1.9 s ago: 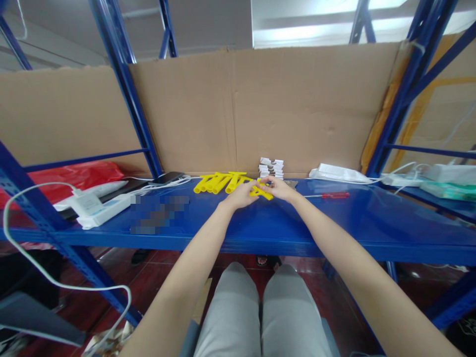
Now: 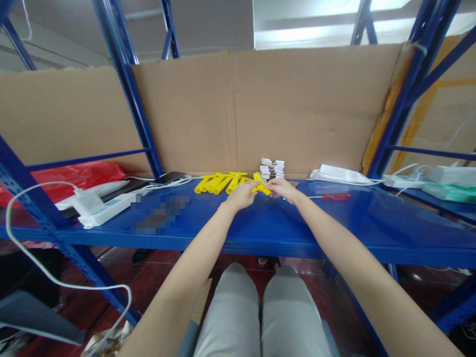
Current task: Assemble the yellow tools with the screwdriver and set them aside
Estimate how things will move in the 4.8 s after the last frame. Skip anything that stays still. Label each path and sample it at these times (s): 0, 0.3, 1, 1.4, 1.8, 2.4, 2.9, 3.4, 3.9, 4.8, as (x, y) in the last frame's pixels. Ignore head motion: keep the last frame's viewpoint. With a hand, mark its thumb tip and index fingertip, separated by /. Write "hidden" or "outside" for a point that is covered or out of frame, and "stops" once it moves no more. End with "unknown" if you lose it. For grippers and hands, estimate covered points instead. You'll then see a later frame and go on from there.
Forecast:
yellow T-shaped scraper tool: (262, 187) (260, 185) (260, 190) (261, 192) (265, 196) stops
left hand: (254, 192)/(261, 183) (253, 192)/(258, 183) (253, 195)/(258, 190) (254, 197)/(260, 192) (257, 201)/(264, 195) (259, 201)/(266, 195) (259, 201)/(265, 194) (259, 201)/(266, 194) (261, 202)/(268, 188) (258, 201)/(266, 188)
right hand: (263, 185)/(265, 189) (279, 181)/(274, 182) (275, 194)/(268, 195) (275, 195)/(271, 198) (270, 183)/(266, 184) (269, 187)/(263, 189) (269, 186)/(261, 190) (269, 184)/(260, 184) (265, 187)/(262, 184) (266, 187)/(262, 183)

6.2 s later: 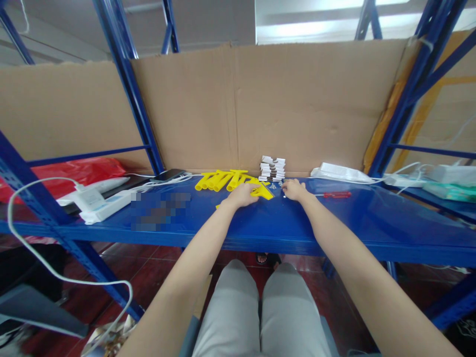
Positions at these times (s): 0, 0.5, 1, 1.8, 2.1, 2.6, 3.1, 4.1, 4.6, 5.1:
yellow T-shaped scraper tool: (263, 191) (263, 191) (257, 178) (253, 202) stops
left hand: (258, 198)/(260, 186) (258, 198)/(261, 186) (257, 185)/(261, 172) (263, 189)/(265, 185) (263, 190)/(263, 186) (266, 192)/(265, 189) stops
right hand: (284, 189)/(280, 190) (281, 191)/(279, 191) (278, 186)/(276, 188) (274, 184)/(274, 187) (270, 182)/(273, 187) (267, 182)/(271, 183) (266, 185)/(271, 185) stops

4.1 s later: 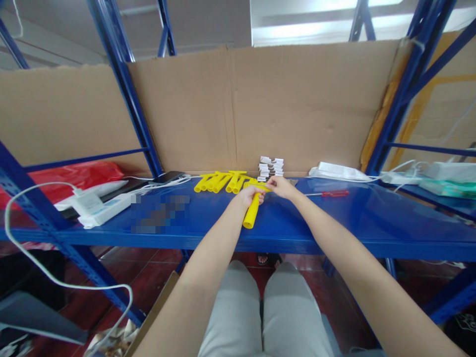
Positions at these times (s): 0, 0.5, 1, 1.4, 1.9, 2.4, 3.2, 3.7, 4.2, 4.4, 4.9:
red-handled screwdriver: (325, 193) (325, 193) (325, 193) (325, 193) (325, 193) (325, 193) (325, 193) (325, 193) (323, 194) (323, 193) (317, 175)
right hand: (266, 185)/(268, 187) (264, 186)/(268, 188) (262, 187)/(269, 189) (261, 187)/(268, 187) (263, 186)/(268, 186) (266, 189)/(268, 187) (269, 181)/(269, 180) (302, 186)/(305, 185) (320, 193)/(324, 194) (322, 192)/(323, 195) (316, 175)/(317, 175)

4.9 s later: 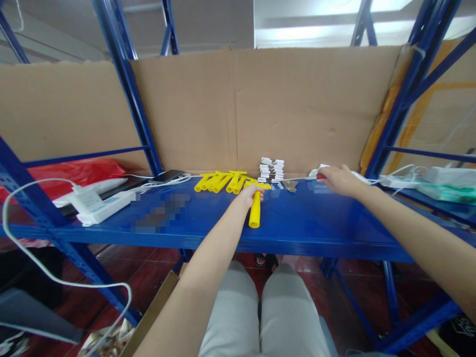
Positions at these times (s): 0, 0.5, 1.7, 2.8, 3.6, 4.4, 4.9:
red-handled screwdriver: (318, 178) (315, 178) (315, 179) (315, 173) (313, 172) (309, 172) (308, 171)
right hand: (317, 177)/(317, 178) (312, 179)/(313, 180) (313, 180)/(313, 180) (316, 173)/(314, 174) (314, 173)/(311, 174) (313, 171)/(308, 174) (308, 170)/(308, 173)

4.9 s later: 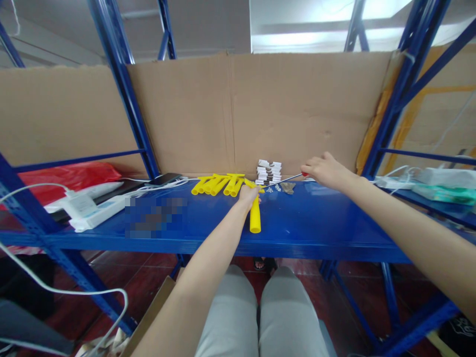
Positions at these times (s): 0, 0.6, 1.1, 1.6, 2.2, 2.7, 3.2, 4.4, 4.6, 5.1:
yellow T-shaped scraper tool: (255, 209) (234, 188) (230, 189) (236, 185) (233, 192) (231, 198) (232, 202) stops
red-handled screwdriver: (304, 174) (291, 174) (288, 187) (289, 190) stops
left hand: (260, 188)/(260, 188) (244, 173)/(245, 174) (243, 177)/(241, 181) (242, 180)/(241, 182) (244, 182)/(245, 184) (243, 187)/(243, 187) (242, 191)/(243, 189) (249, 191)/(247, 191) (248, 193)/(249, 189) (246, 193)/(245, 191)
right hand: (305, 172)/(305, 175) (292, 176)/(291, 176) (287, 188)/(287, 188) (289, 193)/(288, 191) (288, 196)/(289, 193) (289, 196)/(290, 198) (289, 193)/(288, 191) (291, 194)/(290, 192) stops

